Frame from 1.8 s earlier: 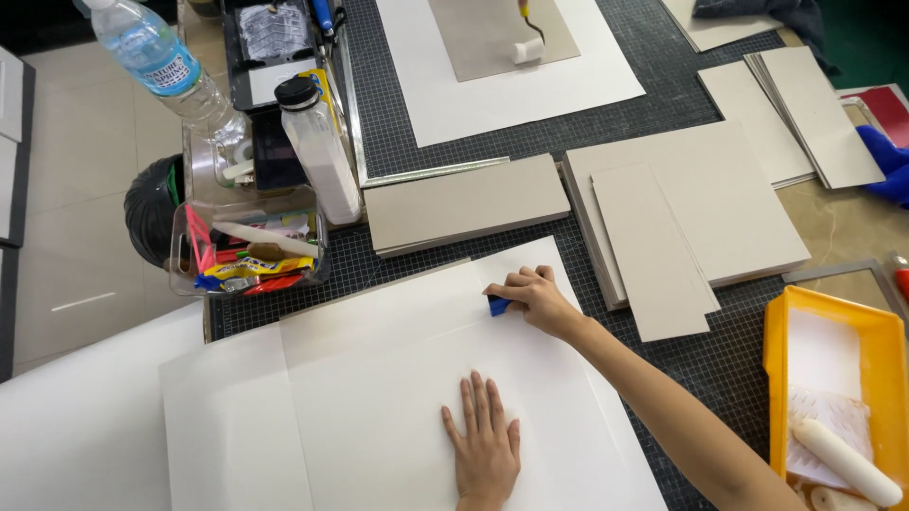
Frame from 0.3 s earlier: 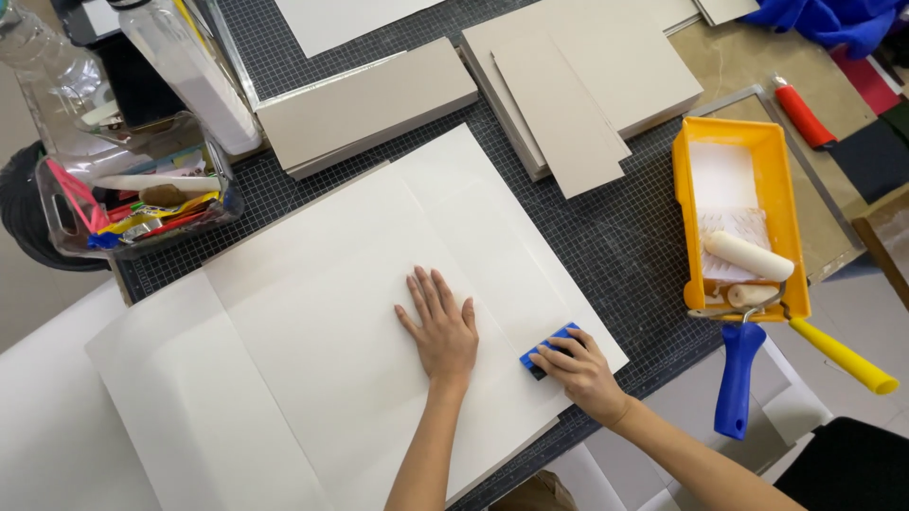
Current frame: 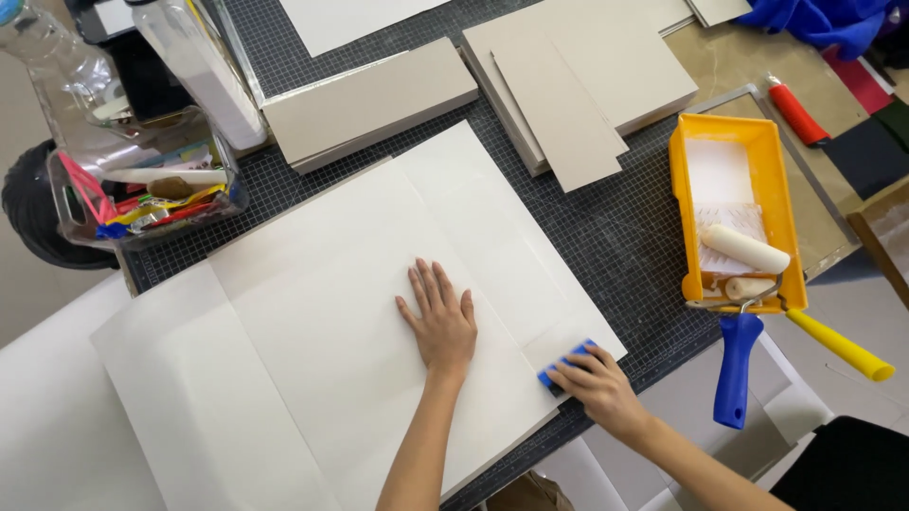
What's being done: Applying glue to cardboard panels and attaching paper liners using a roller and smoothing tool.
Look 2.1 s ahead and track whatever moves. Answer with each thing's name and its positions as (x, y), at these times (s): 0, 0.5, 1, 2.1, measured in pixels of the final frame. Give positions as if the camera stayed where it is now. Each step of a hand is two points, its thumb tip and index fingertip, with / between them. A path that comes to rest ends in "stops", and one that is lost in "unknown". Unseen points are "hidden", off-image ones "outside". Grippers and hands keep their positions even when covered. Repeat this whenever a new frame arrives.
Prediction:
blue smoothing squeegee: (567, 369) (501, 319) (503, 311) (548, 311)
right hand: (574, 376)/(550, 374) (503, 320)/(491, 302) (513, 299)/(487, 291) (559, 300)/(537, 291)

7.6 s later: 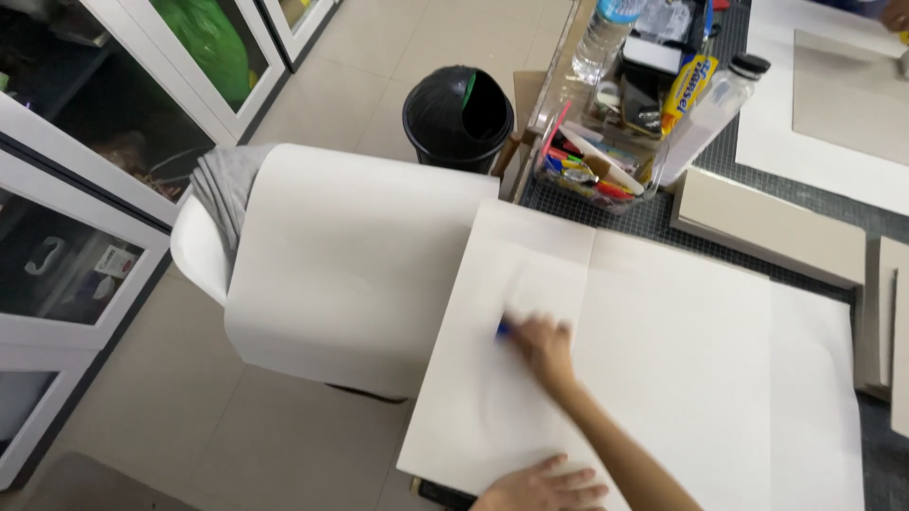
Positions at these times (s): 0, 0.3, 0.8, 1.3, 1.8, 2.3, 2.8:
blue smoothing squeegee: (506, 328) (477, 432) (519, 383) (472, 426) (532, 379) (521, 358) (525, 242)
left hand: outside/(601, 505) (567, 503)/(585, 468) outside/(592, 510) outside/(603, 507) (541, 384)/(549, 375) (538, 359)/(559, 332) (522, 229)/(515, 240)
right hand: (520, 336)/(508, 312) (482, 431)/(467, 415) (540, 383)/(517, 371) (484, 411)/(455, 428) (546, 437)/(544, 405) (583, 401)/(588, 375) (583, 402)/(588, 376)

